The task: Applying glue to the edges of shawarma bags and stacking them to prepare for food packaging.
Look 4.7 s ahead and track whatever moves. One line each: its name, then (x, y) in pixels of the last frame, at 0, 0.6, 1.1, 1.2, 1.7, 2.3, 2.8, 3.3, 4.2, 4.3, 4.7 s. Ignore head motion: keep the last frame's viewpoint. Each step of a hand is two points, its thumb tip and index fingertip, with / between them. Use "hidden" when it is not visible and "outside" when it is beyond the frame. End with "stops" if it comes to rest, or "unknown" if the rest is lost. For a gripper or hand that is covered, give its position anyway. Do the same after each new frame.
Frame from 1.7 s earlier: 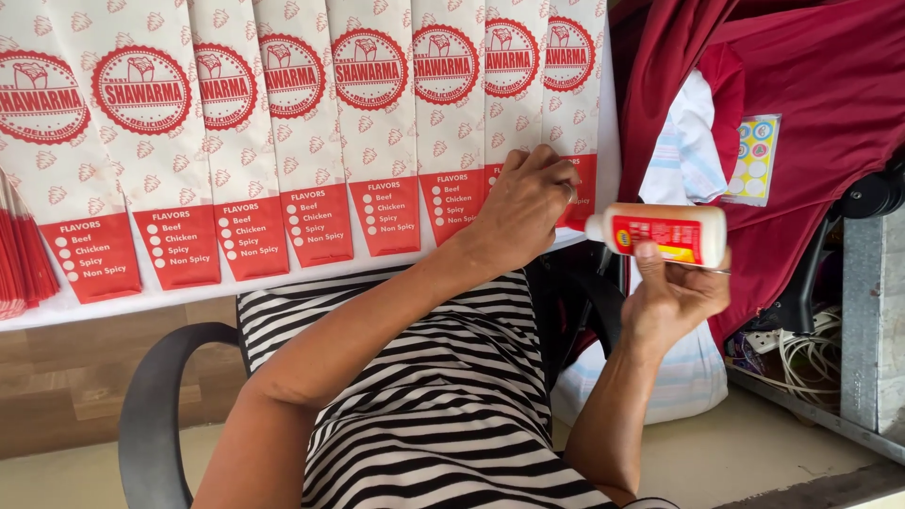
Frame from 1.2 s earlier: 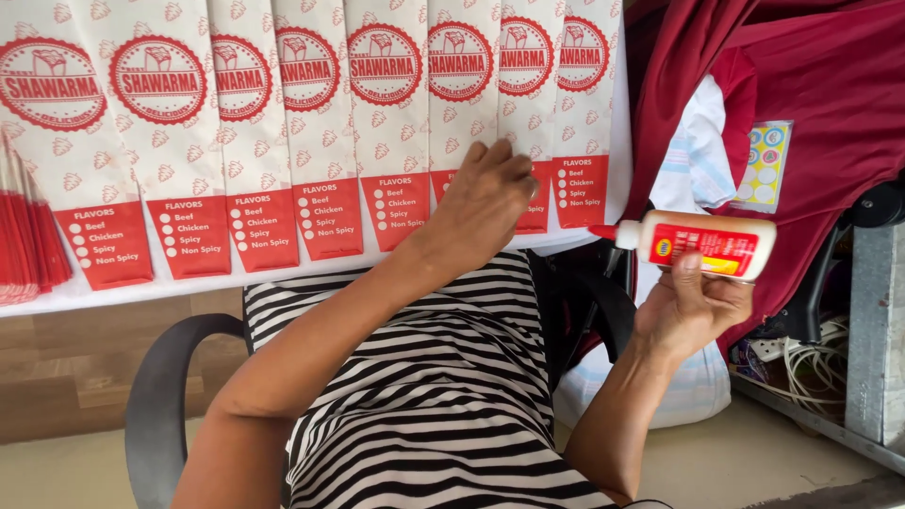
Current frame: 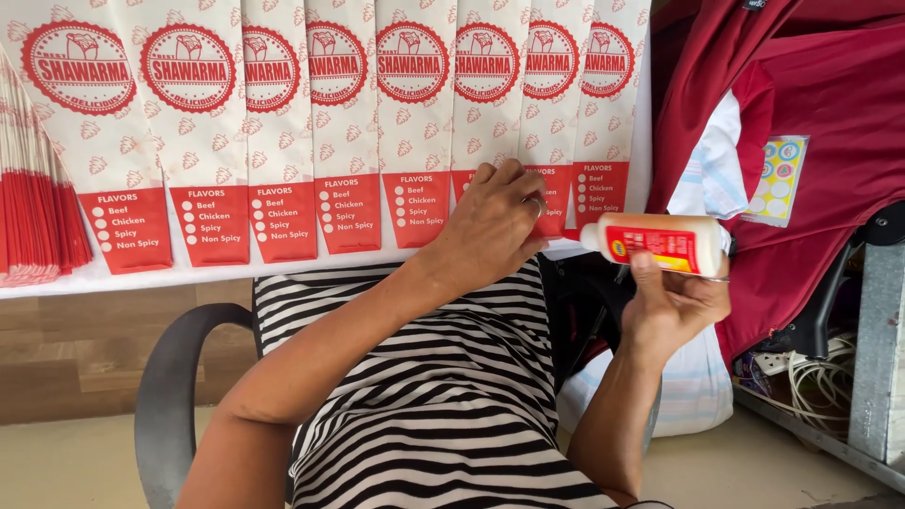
white glue bottle with red label: (655, 243) (649, 242) (666, 244) (676, 246) (553, 238) (582, 240) (594, 240) (614, 239) (515, 233) (531, 231) (481, 233)
left hand: (538, 239)/(537, 208) (524, 219)/(537, 209) (515, 212)/(537, 205) (486, 200)/(516, 197) (466, 252)/(478, 219) (476, 230)/(477, 217) (458, 221)/(475, 216) (449, 213)/(462, 215) (415, 261)/(415, 230) (419, 251)/(415, 229) (405, 228)/(414, 231)
right hand: (637, 254)/(685, 243) (631, 253)/(674, 243) (650, 252)/(692, 242) (659, 255)/(692, 246) (545, 254)/(587, 228) (573, 256)/(617, 233) (581, 252)/(623, 233) (602, 252)/(644, 234) (503, 254)/(539, 222) (520, 250)/(558, 219) (477, 252)/(509, 221)

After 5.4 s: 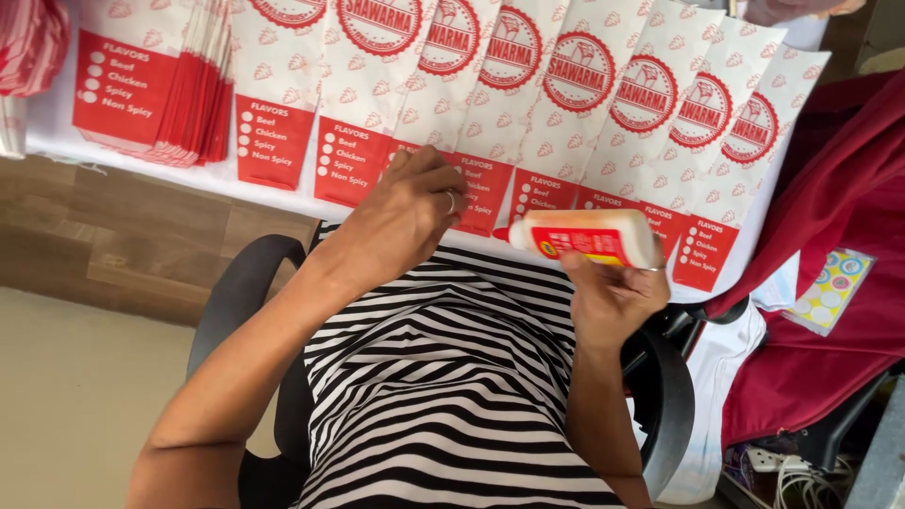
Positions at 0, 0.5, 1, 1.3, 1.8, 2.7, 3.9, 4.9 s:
white glue bottle with red label: (581, 238) (521, 222) (557, 233) (533, 227) (535, 217) (510, 210) (516, 198) (433, 183)
left hand: (456, 217)/(457, 216) (451, 242)/(456, 211) (458, 219)/(459, 212) (448, 203)/(458, 213) (401, 205)/(399, 197) (393, 220)/(397, 194) (356, 198)/(374, 184) (329, 205)/(329, 174)
right hand: (566, 254)/(622, 228) (517, 241)/(550, 219) (545, 248)/(587, 224) (524, 244)/(561, 221) (523, 234)/(569, 203) (506, 226)/(544, 191) (506, 218)/(546, 182) (426, 207)/(453, 170)

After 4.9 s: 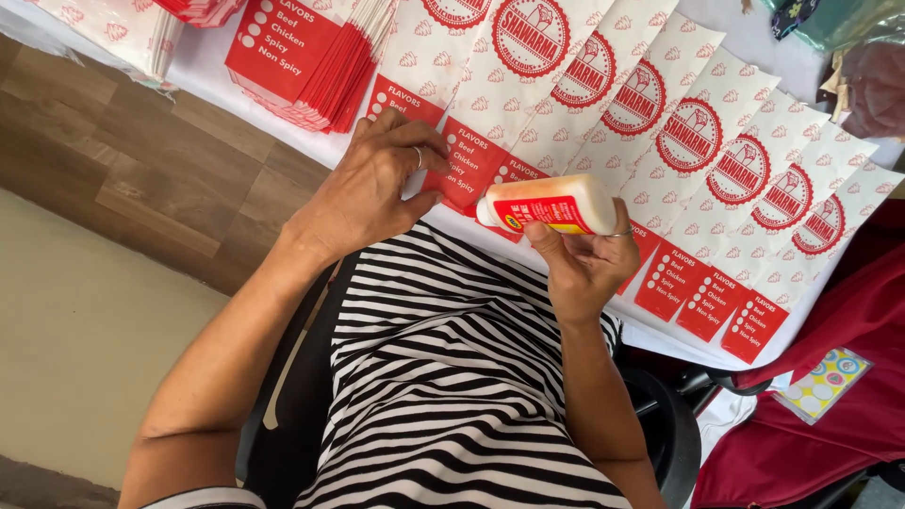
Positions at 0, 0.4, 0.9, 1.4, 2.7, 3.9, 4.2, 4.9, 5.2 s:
white glue bottle with red label: (546, 206) (504, 189) (554, 203) (458, 153) (447, 147) (847, 52) hidden hidden hidden
red and white shawarma bag: (803, 254) (803, 254) (803, 254) (803, 254) (803, 254) (803, 254) (803, 254) (826, 265) (820, 267)
left hand: (437, 202)/(447, 174) (426, 195)/(445, 177) (408, 160)/(427, 153) (370, 176)/(388, 144) (363, 155)/(389, 136) (493, 149)/(496, 156) (672, 256)/(663, 265) (766, 356)/(780, 351) (739, 356)/(743, 351)
right hand: (533, 228)/(569, 200) (494, 219)/(528, 196) (542, 219)/(583, 189) (444, 180)/(479, 150) (431, 177)/(466, 147) (875, 46)/outside unknown

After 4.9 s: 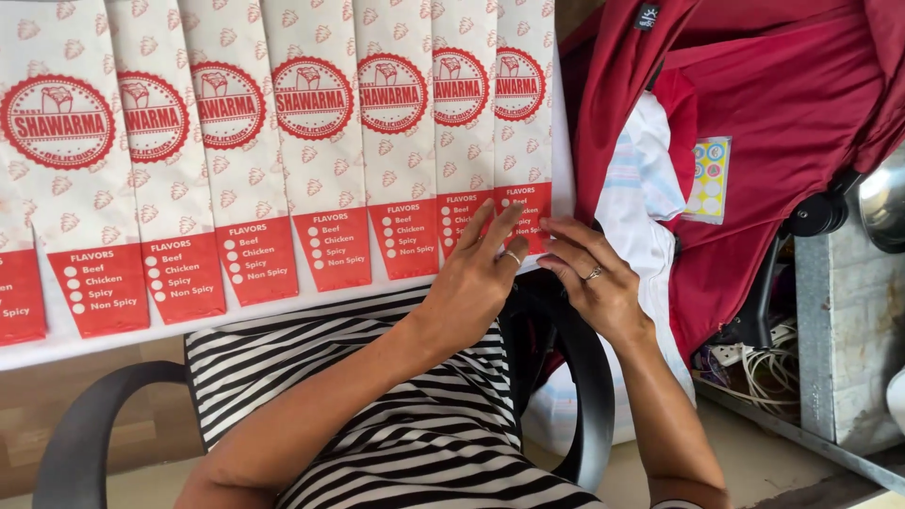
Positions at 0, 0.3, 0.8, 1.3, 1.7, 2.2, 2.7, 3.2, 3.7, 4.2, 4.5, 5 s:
left hand: (517, 251)/(522, 239) (511, 261)/(511, 254) (512, 242)/(511, 242) (518, 243)/(516, 230) (503, 246)/(512, 224) (503, 274)/(518, 260) (455, 274)/(455, 263) (456, 263)/(451, 263) (448, 262)/(452, 257) (458, 256)/(458, 237) (447, 266)/(460, 245) (388, 288)/(391, 268)
right hand: (538, 255)/(539, 242) (544, 254)/(545, 247) (541, 238)/(559, 233) (548, 234)/(560, 230) (545, 232)/(558, 227) (568, 235)/(558, 228) (484, 272)/(483, 261) (489, 259)/(494, 260) (485, 249)/(494, 243) (490, 245)/(494, 240) (479, 250)/(484, 240) (417, 289)/(411, 272)

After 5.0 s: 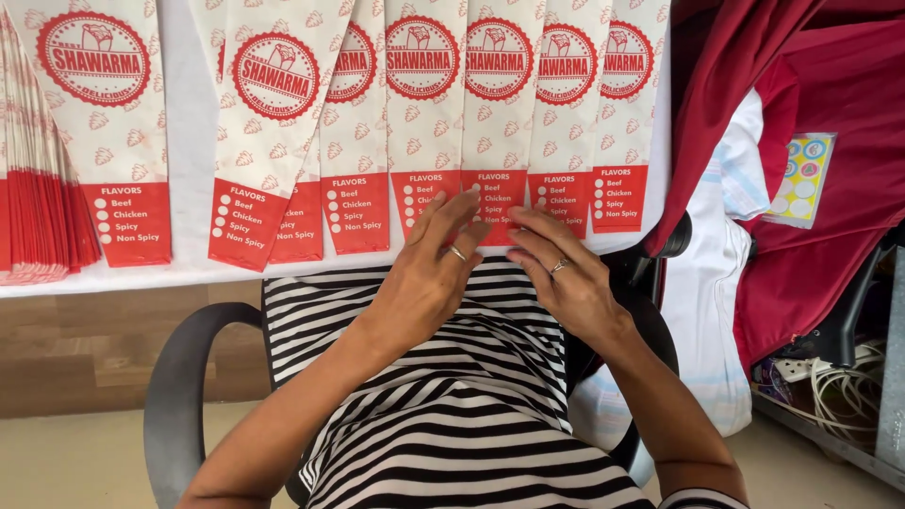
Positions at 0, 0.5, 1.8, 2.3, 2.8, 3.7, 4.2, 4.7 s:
left hand: (479, 246)/(486, 226) (480, 244)/(479, 239) (474, 229)/(481, 211) (445, 254)/(454, 235) (406, 253)/(407, 245) (401, 239)/(401, 230) (402, 241)/(410, 224) (372, 263)/(387, 248)
right hand: (509, 248)/(507, 230) (517, 240)/(515, 236) (524, 217)/(524, 212) (519, 223)/(518, 209) (442, 251)/(440, 238) (450, 227)/(448, 223) (445, 229)/(444, 220) (430, 234)/(416, 217)

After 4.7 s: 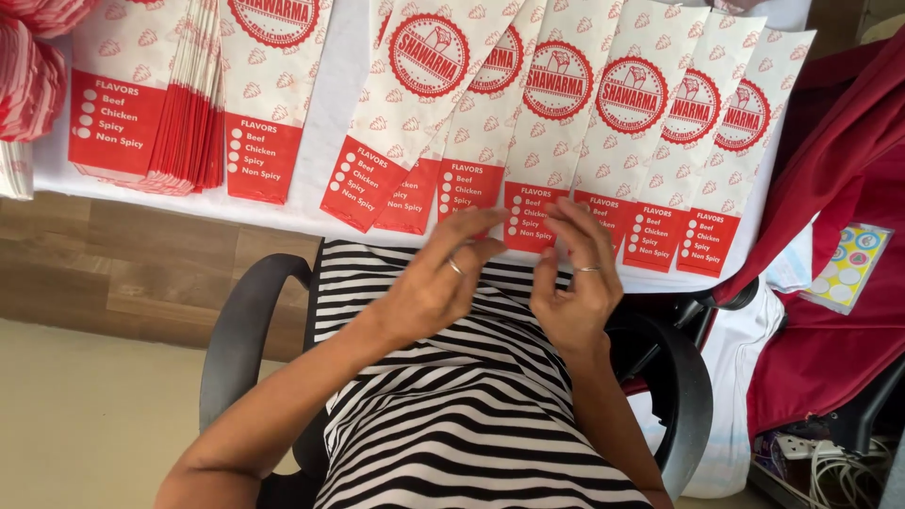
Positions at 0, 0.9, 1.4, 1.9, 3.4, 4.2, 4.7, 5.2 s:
red and white shawarma bag: (426, 163) (426, 163) (426, 163) (426, 163) (410, 103) (410, 103) (408, 105) (402, 106)
left hand: (488, 254)/(506, 243) (446, 228)/(438, 227) (440, 225)/(437, 214) (448, 225)/(444, 208) (374, 229)/(375, 226) (381, 220)/(370, 203) (390, 213)/(375, 195) (377, 226)/(383, 211)
right hand: (545, 240)/(543, 222) (481, 235)/(485, 236) (472, 227)/(485, 223) (482, 228)/(485, 223) (407, 239)/(410, 233) (393, 219)/(408, 211) (413, 225)/(417, 213) (421, 226)/(413, 210)

